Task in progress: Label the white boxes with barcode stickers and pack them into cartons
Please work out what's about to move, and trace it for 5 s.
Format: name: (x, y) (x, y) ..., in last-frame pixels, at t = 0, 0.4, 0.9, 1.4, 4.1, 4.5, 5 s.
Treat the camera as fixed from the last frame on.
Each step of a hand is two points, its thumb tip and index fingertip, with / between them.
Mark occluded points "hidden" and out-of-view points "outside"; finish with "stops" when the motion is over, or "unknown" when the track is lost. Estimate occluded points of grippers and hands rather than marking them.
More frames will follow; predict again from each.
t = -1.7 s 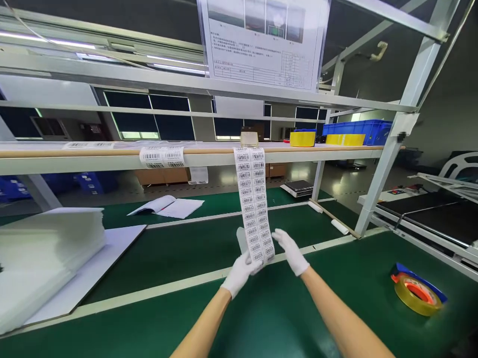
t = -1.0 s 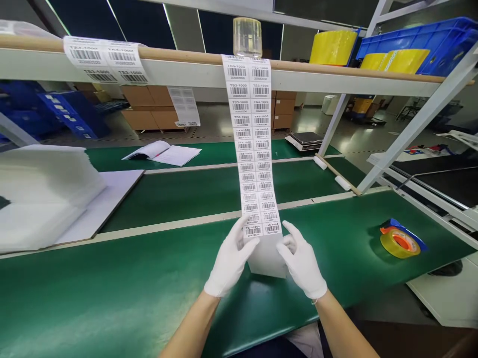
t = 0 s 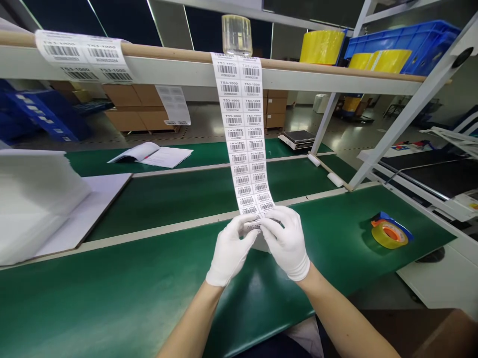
long strip of barcode labels: (244, 147) (240, 150) (242, 125) stops
barcode sticker: (252, 225) (266, 232) (298, 238) (289, 248) (279, 243) (295, 248) (282, 278)
left hand: (259, 229)/(258, 216) (260, 230)/(251, 206) (239, 252)/(233, 238) (240, 254)/(240, 243) (271, 330)/(255, 263) (268, 306)/(259, 258) (276, 305)/(264, 260)
right hand: (268, 223)/(259, 223) (280, 232)/(273, 231) (303, 233)/(299, 238) (293, 236)/(293, 246) (291, 233)/(290, 241) (299, 246)/(305, 250) (290, 267)/(293, 274)

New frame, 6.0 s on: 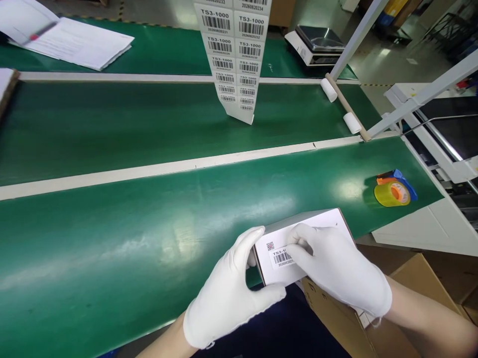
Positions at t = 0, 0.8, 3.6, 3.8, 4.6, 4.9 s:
long strip of barcode labels: (235, 42) (235, 42) (235, 42) (235, 42) (248, 72) (247, 49)
left hand: (275, 287)/(263, 230) (270, 268)/(263, 230) (266, 138)/(242, 120) (260, 39)/outside (261, 193)/(209, 127) (257, 190)/(255, 156)
right hand: (298, 248)/(299, 258) (280, 273)/(286, 227) (436, 269)/(425, 260) (380, 234)/(365, 227) (290, 177)/(287, 175) (302, 179)/(290, 167)

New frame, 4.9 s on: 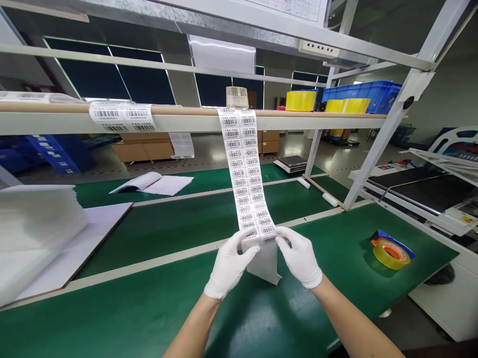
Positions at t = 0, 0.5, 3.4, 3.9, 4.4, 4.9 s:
long strip of barcode labels: (248, 189) (248, 184) (245, 164) stops
barcode sticker: (269, 238) (271, 238) (332, 197) (336, 195) (321, 205) (311, 216)
right hand: (279, 237)/(272, 231) (284, 238)/(276, 236) (333, 208)/(334, 197) (339, 203)/(340, 197) (323, 217)/(322, 204) (312, 230)/(314, 217)

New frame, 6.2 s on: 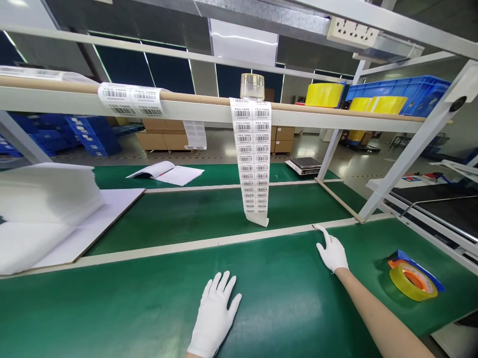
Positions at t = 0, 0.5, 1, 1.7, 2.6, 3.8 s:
barcode sticker: (319, 228) (296, 285) (302, 293) (318, 317) (296, 345) hidden
white product box: hidden outside (147, 297) (309, 351) (321, 349) (322, 349)
left hand: (236, 294)/(235, 277) (222, 302)/(220, 279) (97, 273)/(83, 268) outside/(269, 307) outside/(274, 309) (277, 327)/(279, 311)
right hand: (320, 243)/(321, 227) (306, 295)/(299, 287) unknown

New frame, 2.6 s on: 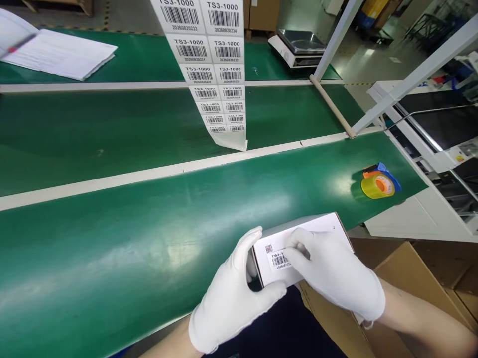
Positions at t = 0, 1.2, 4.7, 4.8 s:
long strip of barcode labels: (211, 60) (211, 60) (214, 46) (219, 40)
left hand: (275, 283)/(258, 231) (263, 251)/(264, 233) (236, 169)/(217, 126) (235, 179)/(198, 130)
right hand: (296, 251)/(297, 262) (262, 317)/(271, 254) (258, 234)/(257, 241) (270, 224)/(263, 223)

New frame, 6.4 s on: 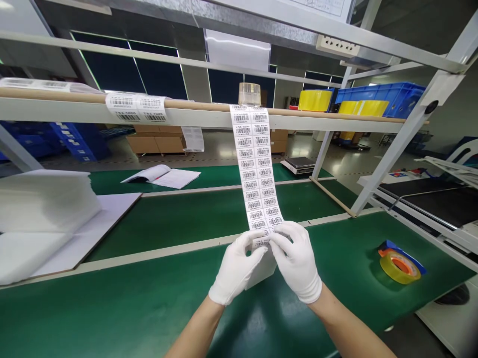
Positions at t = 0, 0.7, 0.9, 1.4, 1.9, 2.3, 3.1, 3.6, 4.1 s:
long strip of barcode labels: (258, 189) (254, 176) stops
barcode sticker: (261, 242) (291, 251) (296, 266) (296, 273) (296, 273) (296, 276) (306, 269) (315, 264) hidden
white product box: hidden hidden hidden hidden hidden outside (93, 314) (224, 303) (306, 328)
left hand: (267, 246)/(267, 231) (247, 242)/(235, 223) (243, 264)/(234, 250) (247, 273)/(243, 261) (247, 274)/(244, 262) (244, 278)/(244, 265) (91, 256)/(87, 250) (212, 272)/(214, 274) (287, 343)/(274, 288)
right hand: (275, 238)/(266, 237) (300, 247)/(298, 257) (301, 261)/(299, 266) (302, 264)/(297, 267) (302, 265)/(296, 268) (300, 268)/(295, 270) unknown

